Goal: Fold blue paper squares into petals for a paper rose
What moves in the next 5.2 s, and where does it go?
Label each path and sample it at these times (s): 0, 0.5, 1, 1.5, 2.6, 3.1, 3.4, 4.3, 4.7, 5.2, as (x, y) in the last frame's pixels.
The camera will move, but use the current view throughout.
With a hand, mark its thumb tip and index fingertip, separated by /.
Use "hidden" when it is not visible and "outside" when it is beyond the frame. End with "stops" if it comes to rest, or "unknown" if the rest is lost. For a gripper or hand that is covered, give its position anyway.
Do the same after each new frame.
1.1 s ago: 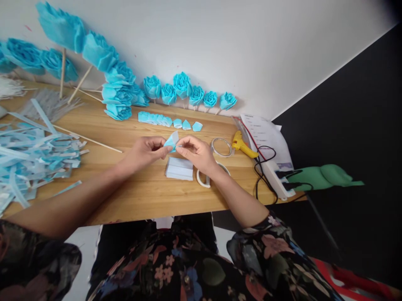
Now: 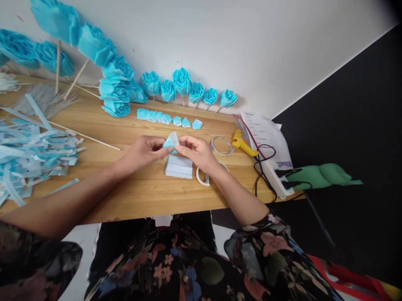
right hand: (174, 148)/(172, 145) (174, 147)/(181, 152) (176, 143)/(183, 149) (172, 147)/(176, 149) (181, 146)/(167, 142) (176, 147)/(167, 143) (175, 147)/(168, 140) (177, 143)/(176, 141) (174, 147)/(177, 149) (174, 148)/(177, 151)

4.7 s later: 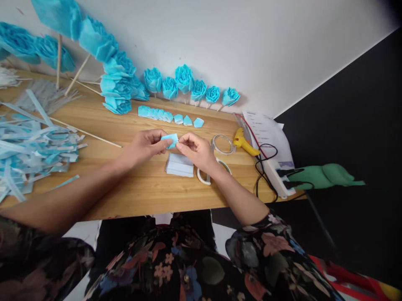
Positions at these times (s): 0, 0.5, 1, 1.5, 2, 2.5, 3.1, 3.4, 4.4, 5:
right hand: (176, 145)/(178, 147) (176, 146)/(179, 149) (175, 146)/(180, 145) (177, 145)/(183, 150) (177, 145)/(180, 148) (178, 143)/(184, 147) (177, 144)/(182, 148) (177, 144)/(182, 147) (187, 143)/(191, 149) (216, 141)/(212, 145)

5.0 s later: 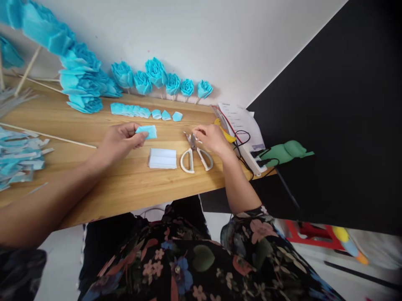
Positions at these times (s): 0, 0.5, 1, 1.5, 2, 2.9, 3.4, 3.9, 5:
blue paper square folded into a petal: (147, 132) (148, 134) (150, 135) stops
left hand: (148, 134)/(141, 141) (149, 136)/(142, 142) (151, 138)/(143, 144) (155, 140)/(148, 145) (155, 141)/(147, 147) (155, 140)/(146, 145) (154, 139)/(146, 145) (157, 141)/(151, 147) (155, 138)/(150, 141)
right hand: (195, 132)/(192, 136) (195, 135)/(192, 137) (194, 129)/(190, 132) (167, 133)/(158, 131) (165, 137)/(158, 136) (160, 141)/(153, 141) (159, 143)/(150, 140) (158, 140)/(151, 124) (161, 138)/(152, 126)

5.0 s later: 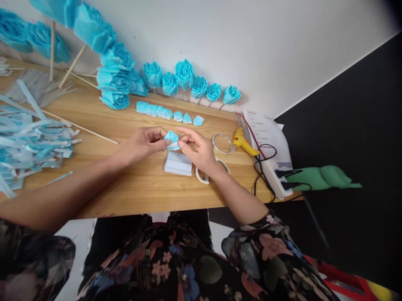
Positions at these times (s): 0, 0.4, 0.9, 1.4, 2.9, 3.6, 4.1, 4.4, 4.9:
blue paper square folded into a petal: (171, 140) (171, 141) (164, 130) (167, 133) (172, 150) (172, 150) (172, 151) (171, 151) (173, 144)
left hand: (174, 143)/(169, 144) (174, 143)/(167, 145) (165, 131)/(158, 134) (168, 133)/(159, 136) (175, 148)/(166, 155) (176, 148)/(167, 157) (178, 147)/(166, 156) (178, 146)/(166, 155) (177, 142)/(168, 149)
right hand: (180, 143)/(173, 130) (179, 144)/(172, 130) (216, 117)/(210, 109) (209, 147)/(207, 148) (182, 150)/(174, 150) (182, 149)/(174, 150) (181, 150)/(174, 151) (180, 150)/(173, 150) (179, 147)/(174, 132)

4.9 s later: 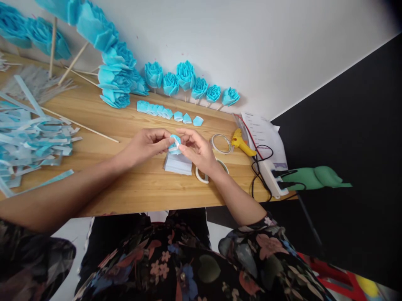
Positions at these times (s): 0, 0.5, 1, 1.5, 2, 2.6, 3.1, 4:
right hand: (180, 147)/(176, 132) (179, 149)/(173, 136) (179, 147)/(174, 132) (178, 150)/(173, 136) (176, 149)/(172, 134) (178, 151)/(169, 136) (179, 144)/(176, 128) (184, 139)/(179, 129)

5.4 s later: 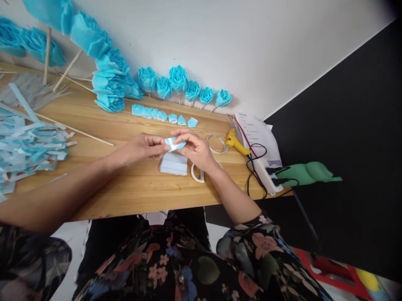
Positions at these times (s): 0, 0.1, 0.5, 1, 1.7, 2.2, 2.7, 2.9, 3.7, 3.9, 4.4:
blue paper square folded into a petal: (175, 144) (183, 137) (204, 130) (202, 123) (198, 127) stops
white-handled scissors: (201, 169) (201, 169) (201, 169) (201, 169) (201, 169) (210, 170) (213, 177) stops
folded blue paper petal: (173, 119) (173, 119) (173, 119) (173, 119) (173, 119) (173, 119) (173, 119) (172, 118) (149, 117) (152, 120) (152, 120)
left hand: (172, 148)/(164, 156) (172, 143)/(163, 154) (166, 137)/(162, 147) (162, 133)/(161, 143) (156, 127)/(157, 135) (156, 127)/(156, 134) (162, 134)/(158, 143) (163, 137)/(158, 145) (166, 142)/(156, 151) (166, 143)/(159, 151) (167, 145)/(162, 152)
right hand: (177, 146)/(174, 143) (184, 137)/(183, 135) (203, 129)/(202, 122) (200, 126)/(196, 117) (206, 146)/(201, 137) (206, 172)/(202, 156) (194, 150)/(191, 135) (174, 133)/(170, 117) (145, 121)/(142, 104) (162, 104)/(156, 96) (184, 129)/(177, 117)

